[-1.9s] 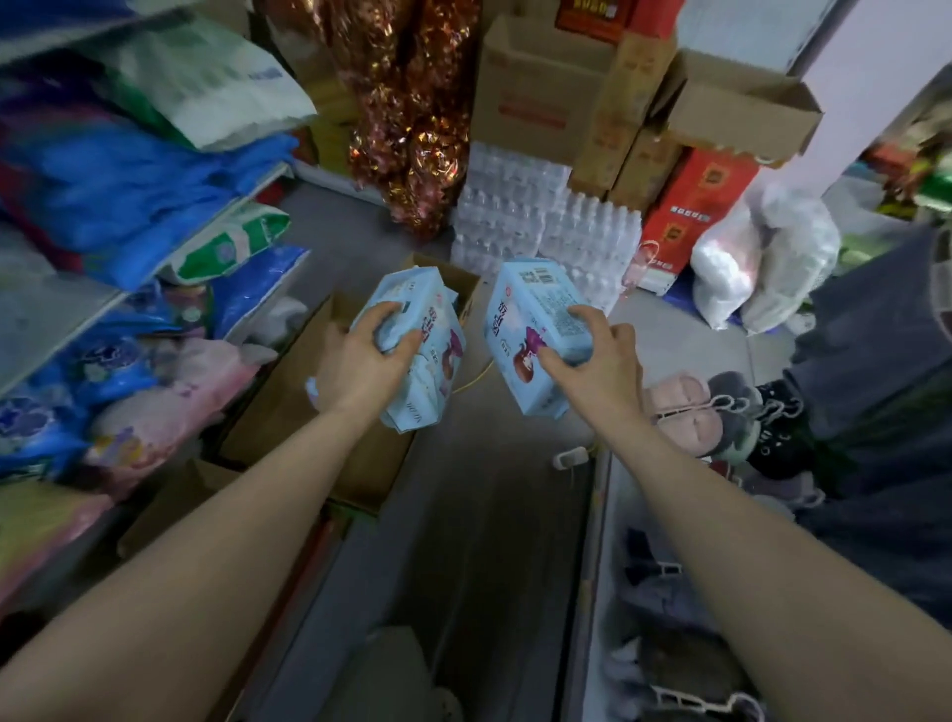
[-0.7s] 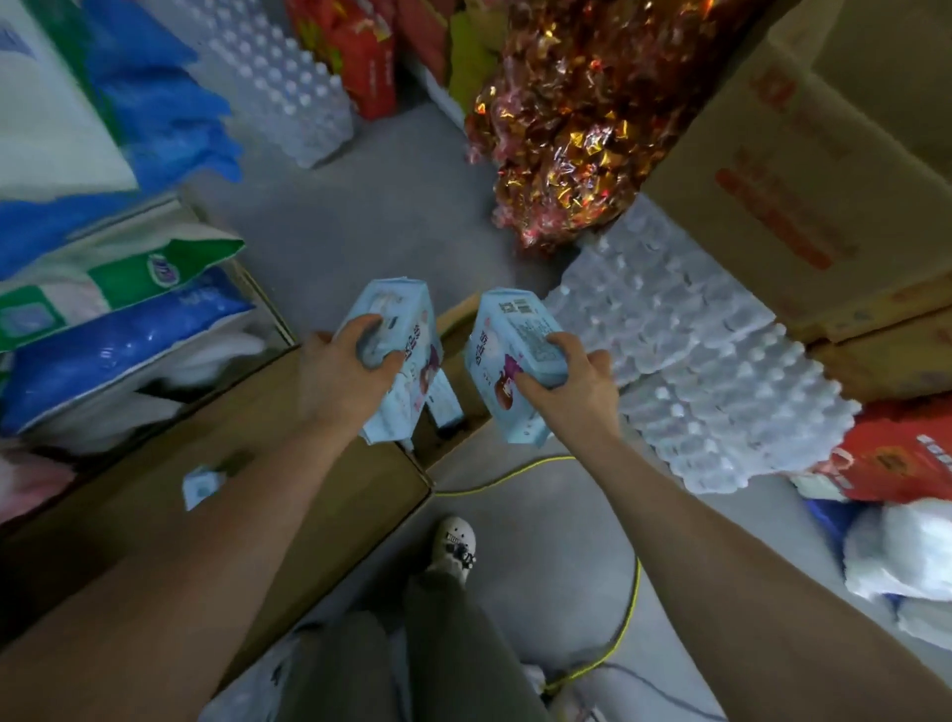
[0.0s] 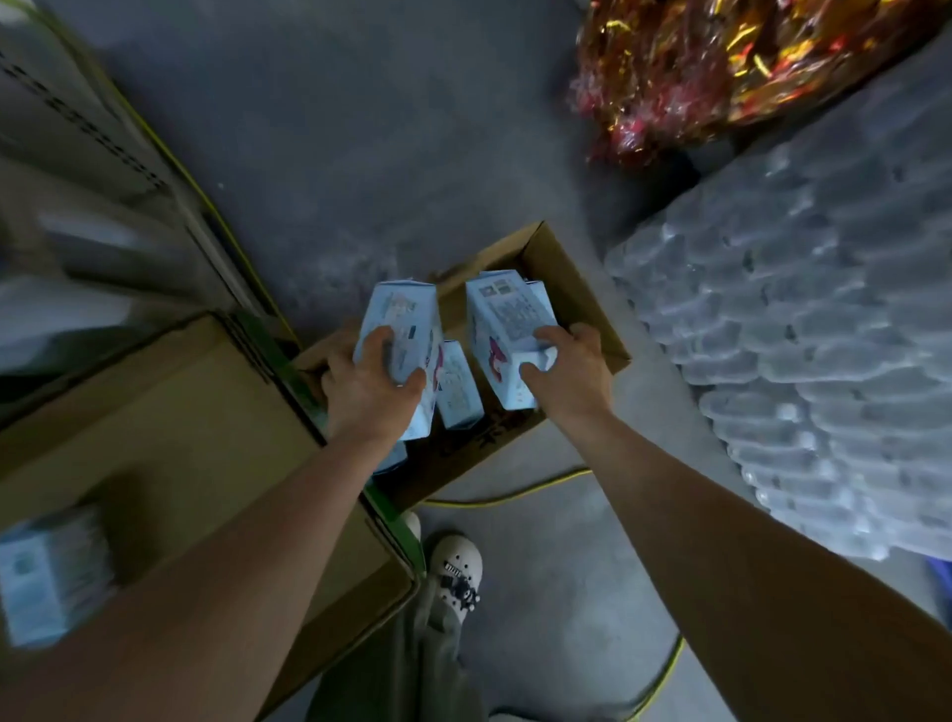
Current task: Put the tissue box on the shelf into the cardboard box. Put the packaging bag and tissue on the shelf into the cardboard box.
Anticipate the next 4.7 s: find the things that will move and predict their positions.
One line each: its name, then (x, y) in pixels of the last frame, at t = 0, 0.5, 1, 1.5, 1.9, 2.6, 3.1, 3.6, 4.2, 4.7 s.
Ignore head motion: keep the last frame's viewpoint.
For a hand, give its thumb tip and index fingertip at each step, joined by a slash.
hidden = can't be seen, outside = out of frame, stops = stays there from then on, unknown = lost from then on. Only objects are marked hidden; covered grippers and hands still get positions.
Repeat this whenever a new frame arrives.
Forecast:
large light blue tissue pack with cartoon girl: (403, 354) (441, 386) stops
large light blue tissue pack with cartoon girl: (509, 335) (483, 368) stops
left hand: (419, 374)/(381, 333) (404, 370)/(386, 336) (229, 566)/(217, 463) unknown
right hand: (523, 363)/(537, 329) (502, 357)/(500, 334) (395, 549)/(377, 476) unknown

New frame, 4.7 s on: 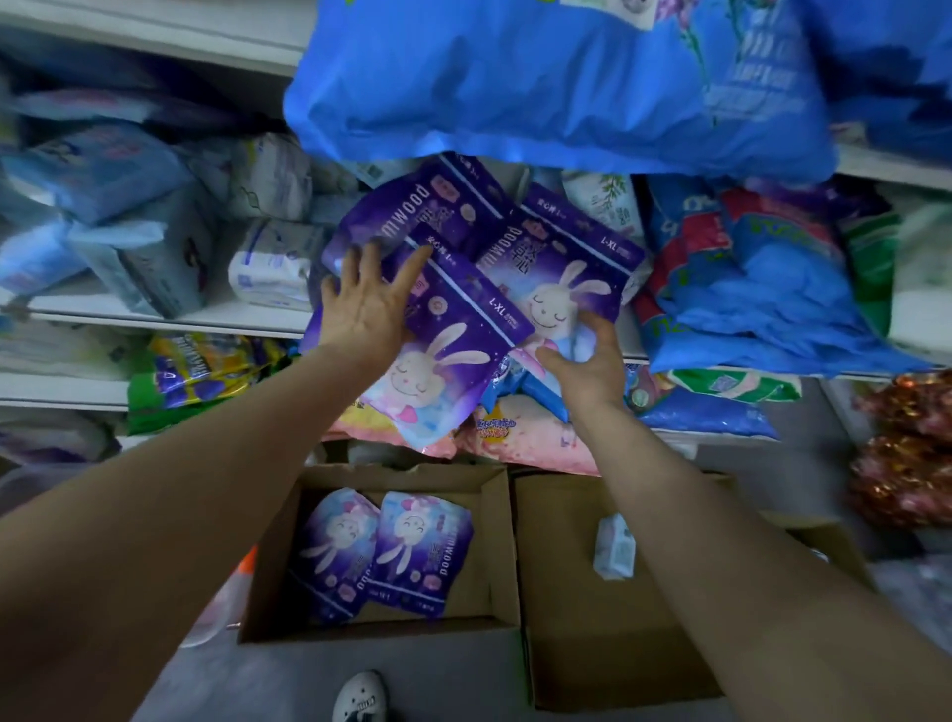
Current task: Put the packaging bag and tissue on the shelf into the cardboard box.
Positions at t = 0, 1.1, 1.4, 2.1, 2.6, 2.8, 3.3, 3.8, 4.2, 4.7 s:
purple bunny packaging bag: (431, 350) (333, 596) stops
purple bunny packaging bag: (558, 286) (458, 426) (471, 555) stops
small pale blue tissue pack: (547, 303) (547, 303) (547, 303) (527, 298) (513, 316) (508, 325) (544, 370) (617, 542) (595, 595) (595, 595)
small pale blue tissue pack: hidden hidden hidden (403, 241) (403, 241) (412, 241) (473, 328) (565, 523) (550, 619) (550, 619)
white tissue pack with yellow print: (611, 268) (611, 268) (611, 268) (611, 268) (611, 268) (611, 268) (611, 268) (611, 268) (611, 268) (586, 270)
left hand: (406, 332)/(420, 242) (385, 442)/(402, 386) (384, 425)/(390, 365) (414, 358)/(420, 307) (420, 298)/(416, 232) (419, 287)/(397, 218) (481, 371)/(458, 297) (620, 535)/(581, 471) (590, 437)/(587, 398) (508, 301)/(484, 233)
right hand: (538, 347)/(574, 315) (567, 466)/(542, 434) (531, 414)/(519, 377) (509, 328)/(548, 301) (488, 341)/(551, 277) (493, 348)/(547, 302) (530, 384)/(583, 360) (646, 537)/(674, 534) (626, 438)/(620, 409) (584, 296)/(606, 227)

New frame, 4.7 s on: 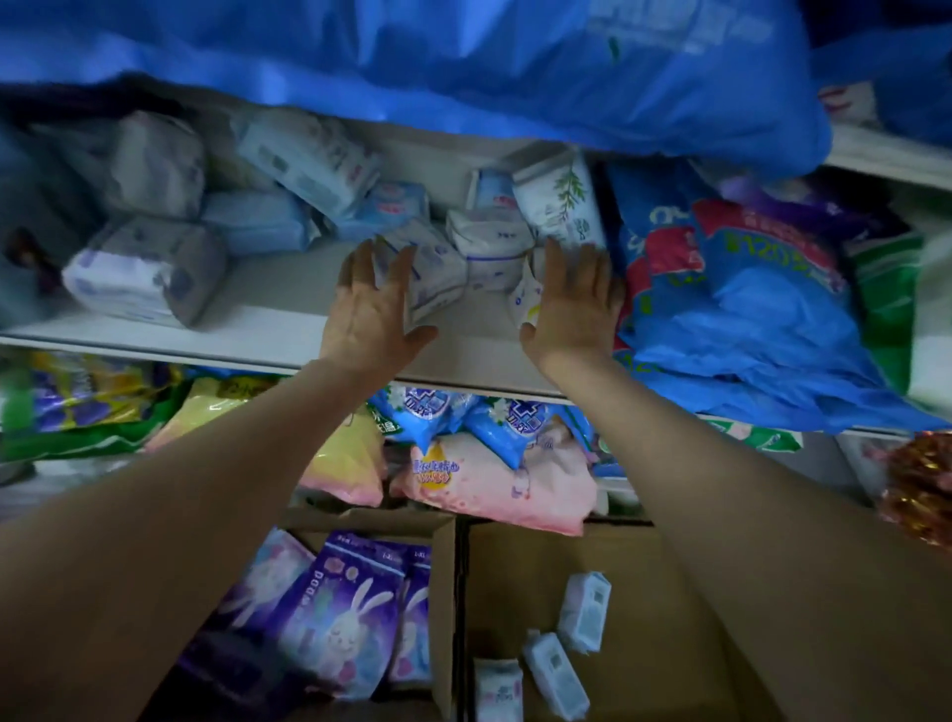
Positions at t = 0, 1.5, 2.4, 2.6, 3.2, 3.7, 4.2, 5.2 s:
white tissue pack with purple print: (422, 268) outside outside stops
white tissue pack with yellow print: (535, 290) outside hidden hidden hidden hidden hidden outside
white tissue pack with purple print: (144, 269) (144, 269) (144, 269) (139, 264) (305, 298) (248, 324) outside hidden
white tissue pack with purple and yellow print: (491, 247) (491, 247) (491, 247) (491, 247) (475, 241) (367, 300) (58, 476) hidden
left hand: (433, 325)/(404, 241) outside (166, 405)/(143, 327) (202, 308)/(153, 250) (301, 327)/(289, 262) (248, 367)/(226, 287) outside (163, 432)/(158, 375)
right hand: (530, 322)/(556, 240) outside/(75, 597) (285, 387)/(290, 335) (373, 332)/(386, 278) (439, 266)/(493, 227) (337, 316)/(393, 257) outside/(78, 423) (279, 387)/(280, 320)

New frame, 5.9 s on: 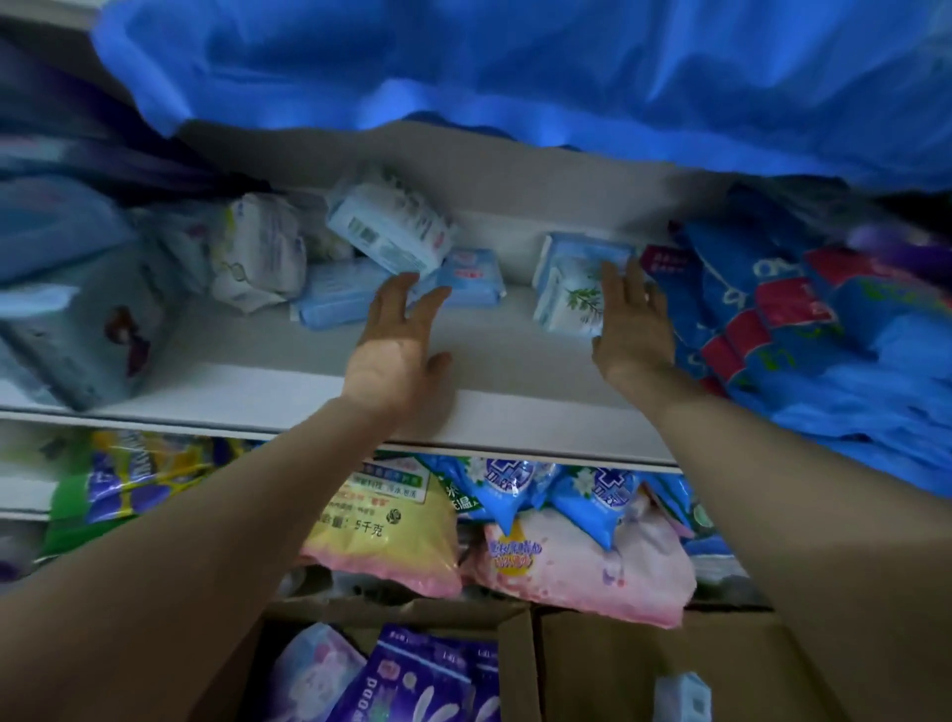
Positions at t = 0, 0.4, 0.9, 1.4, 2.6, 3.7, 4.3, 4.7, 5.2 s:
pale blue tissue pack with leaf print: (576, 298) (561, 310) (527, 327) (582, 422) outside outside outside outside hidden
pale blue tissue pack with printed text: (390, 223) (411, 226) (446, 287) (478, 390) (581, 690) (581, 690) (581, 690) (581, 690) hidden
blue wipes pack with cartoon print: (464, 278) (464, 278) (464, 278) (464, 278) (464, 278) (484, 297) (491, 425) (359, 630) outside
blue wipes pack with cartoon print: (580, 255) (580, 255) (580, 255) (580, 255) (580, 255) (559, 295) (556, 425) (476, 591) (234, 707)
left hand: (441, 353)/(436, 287) (414, 267)/(377, 199) (442, 327)/(395, 252) (456, 430)/(411, 347) (577, 487)/(591, 439) (485, 327)/(467, 294) (497, 485)/(483, 416) outside/(325, 684) outside
right hand: (604, 341)/(612, 263) (570, 337)/(586, 294) (525, 341)/(558, 302) (572, 458)/(639, 409) (689, 484)/(670, 443) (590, 312)/(598, 280) (634, 448)/(631, 407) (509, 685)/(521, 635) outside

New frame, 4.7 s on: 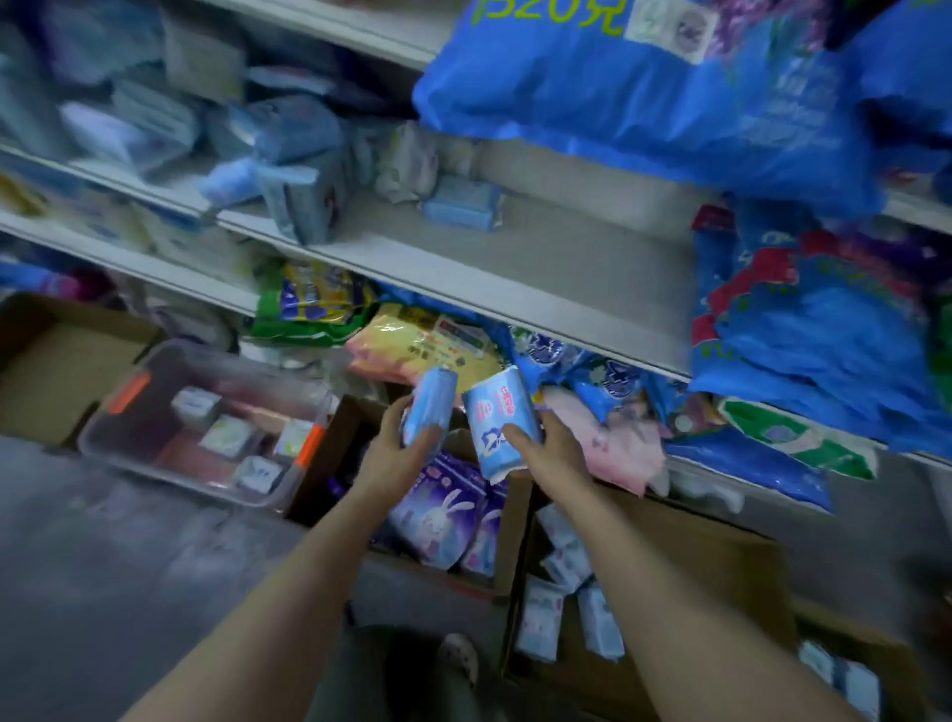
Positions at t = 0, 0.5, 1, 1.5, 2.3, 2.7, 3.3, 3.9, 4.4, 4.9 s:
blue wipes pack with cartoon print: (430, 406) (269, 442) (249, 422) (159, 408) (35, 338) stops
blue wipes pack with cartoon print: (501, 423) (346, 448) (325, 436) (243, 415) (127, 365) stops
white tissue pack with yellow print: (406, 161) (406, 161) (406, 161) (406, 161) (406, 161) (406, 161) (406, 161) (428, 168) (417, 239) (230, 337)
blue wipes pack with cartoon print: (463, 202) (463, 202) (463, 202) (463, 202) (463, 202) (463, 202) (463, 202) (462, 216) (462, 301) (320, 404)
left hand: (440, 429)/(417, 404) (205, 426)/(208, 418) (170, 392)/(165, 383) (17, 362)/(22, 362) outside (180, 237)/(196, 221) (397, 202)/(386, 143) (414, 171)/(404, 127) (391, 229)/(393, 193) (145, 318)/(179, 295)
right hand: (506, 428)/(520, 417) (289, 440)/(308, 431) (240, 407)/(271, 404) (109, 373)/(132, 362) (116, 289)/(123, 279) (284, 264)/(290, 248) (448, 229)/(469, 190) (449, 240)/(481, 192) (423, 317)/(478, 280) (236, 369)/(268, 377)

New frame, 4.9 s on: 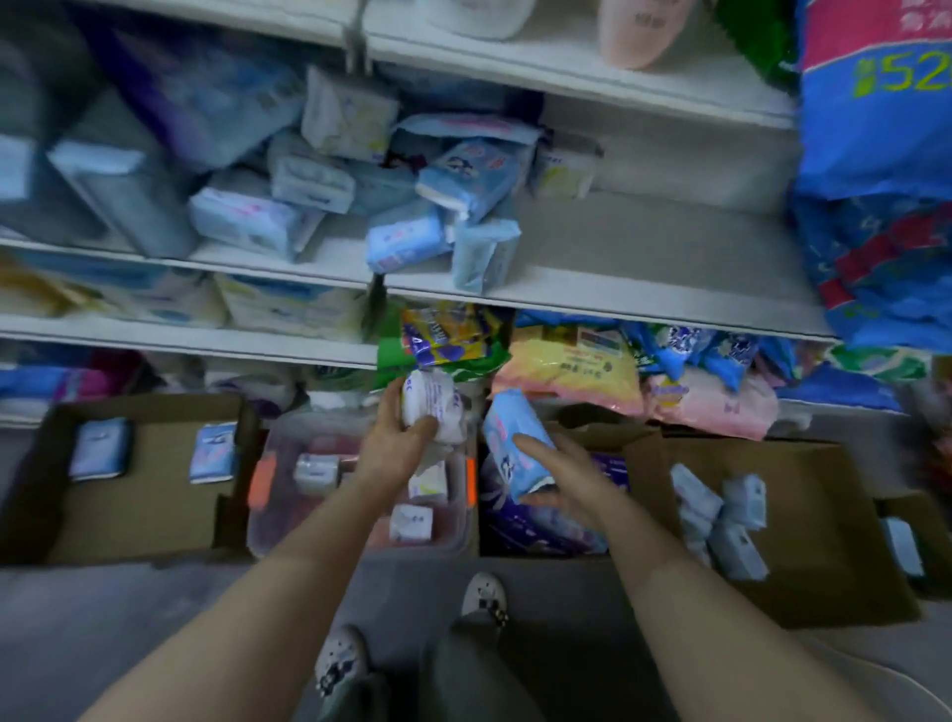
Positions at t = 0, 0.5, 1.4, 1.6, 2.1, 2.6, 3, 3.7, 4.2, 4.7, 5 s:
white tissue pack with yellow print: (433, 405) (187, 507) (461, 481) (460, 473) (407, 465) (407, 465) (407, 465) (407, 465) hidden hidden hidden
blue wipes pack with cartoon print: (519, 444) (287, 432) (111, 521) stops
blue wipes pack with cartoon print: (472, 177) (472, 177) (472, 177) (472, 177) (472, 177) (478, 173) (477, 173) (447, 310) (246, 494) (97, 536) (97, 536)
large light blue tissue pack with cartoon girl: (483, 255) (483, 255) (483, 255) (483, 255) (483, 255) (486, 252) (479, 255) (539, 321) (359, 473) (271, 441) (410, 466)
left hand: (438, 419)/(409, 381) (141, 535)/(113, 512) (474, 531)/(440, 460) (468, 517)/(455, 456) (462, 396)/(464, 344) (479, 208)/(446, 164) (475, 198)/(442, 155) (452, 343)/(414, 302) (244, 513)/(219, 493) (173, 476)/(153, 458) (354, 444)/(352, 444)
right hand: (512, 442)/(517, 438) (221, 457)/(224, 453) (483, 482)/(479, 487) (511, 503)/(504, 494) (538, 380)/(533, 357) (469, 230)/(509, 191) (455, 236)/(509, 199) (535, 351)/(573, 320) (345, 469)/(374, 433) (278, 445)/(286, 412) (441, 465)/(429, 448)

